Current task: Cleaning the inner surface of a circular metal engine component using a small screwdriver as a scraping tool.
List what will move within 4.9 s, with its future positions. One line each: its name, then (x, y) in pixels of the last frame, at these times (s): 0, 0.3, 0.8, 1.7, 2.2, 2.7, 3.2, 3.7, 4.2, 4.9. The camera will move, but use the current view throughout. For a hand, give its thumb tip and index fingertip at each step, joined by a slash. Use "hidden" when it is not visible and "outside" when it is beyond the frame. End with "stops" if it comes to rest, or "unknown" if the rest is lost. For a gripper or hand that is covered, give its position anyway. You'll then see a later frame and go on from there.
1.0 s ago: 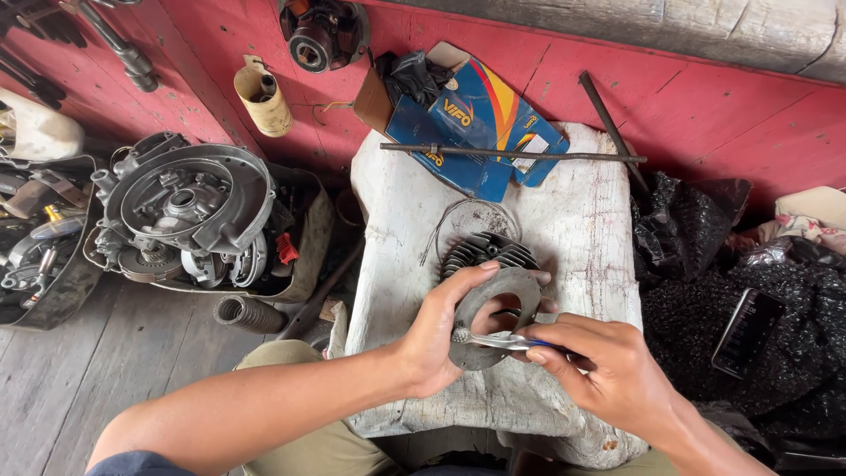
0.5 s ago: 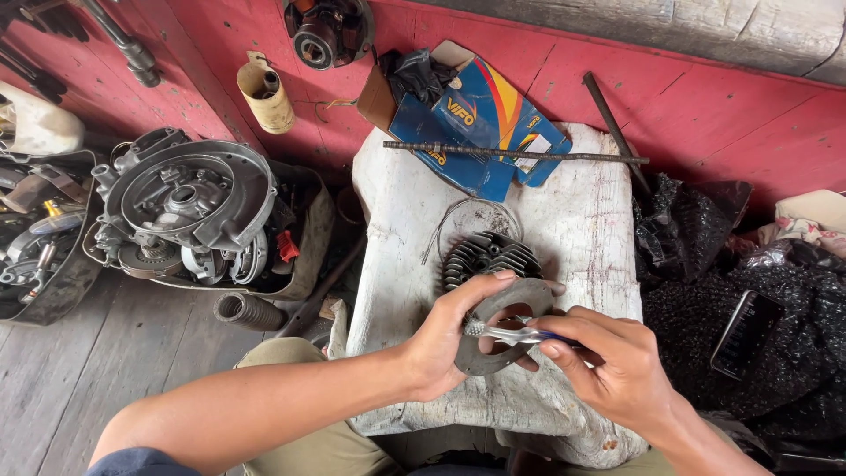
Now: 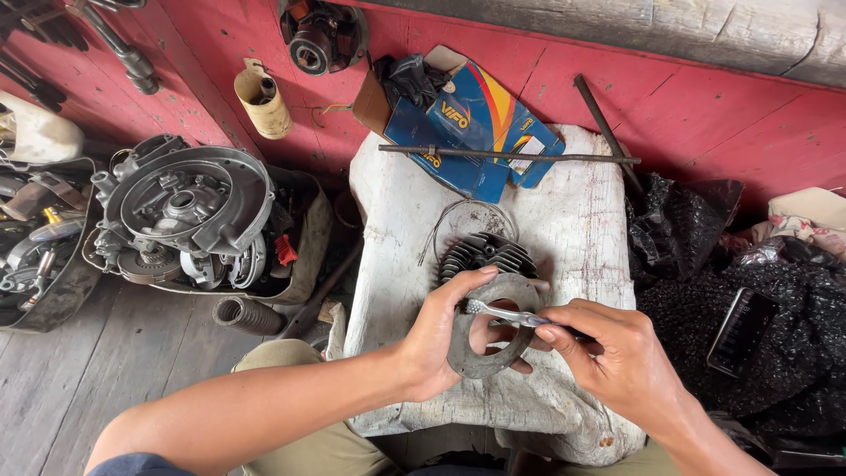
grey metal engine ring: (493, 325) (492, 327) (491, 325) (487, 323) (484, 319) (478, 306) (463, 289) (469, 294) (460, 290) (440, 275)
small blue-handled scraping tool: (524, 319) (524, 318) (525, 316) (544, 295) (546, 292) (547, 294) (537, 303) (544, 288) (534, 293) (521, 313)
left hand: (493, 269)/(550, 288) (492, 271)/(547, 299) (489, 269)/(546, 294) (484, 263)/(543, 300) (478, 257)/(540, 285) (468, 248)/(529, 268) (445, 235)/(504, 238) (454, 241)/(507, 249) (441, 237)/(493, 242) (414, 227)/(466, 227)
right hand: (542, 331)/(540, 322) (546, 333)/(541, 319) (549, 331)/(546, 316) (566, 315)/(567, 297) (568, 313)/(569, 299) (565, 316)/(567, 303) (552, 326)/(554, 312) (557, 316)/(559, 314) (546, 320)/(551, 324) (534, 340)/(540, 344)

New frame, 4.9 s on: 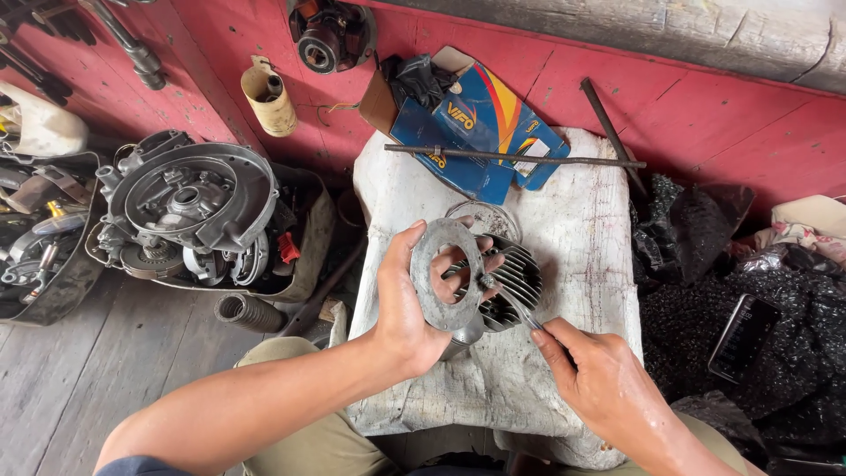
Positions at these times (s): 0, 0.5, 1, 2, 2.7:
grey metal engine ring: (447, 275) (440, 270) (447, 274) (463, 288) (447, 271)
small blue-handled scraping tool: (526, 315) (513, 332) (503, 348) (492, 349) (516, 322)
left hand: (422, 227)/(473, 228) (414, 224)/(461, 220) (427, 229)/(471, 225) (439, 240)/(492, 239) (418, 224)/(476, 219)
right hand: (538, 342)/(544, 346) (527, 357)/(542, 369) (515, 371)/(531, 380) (507, 369)/(522, 381) (530, 343)/(533, 338)

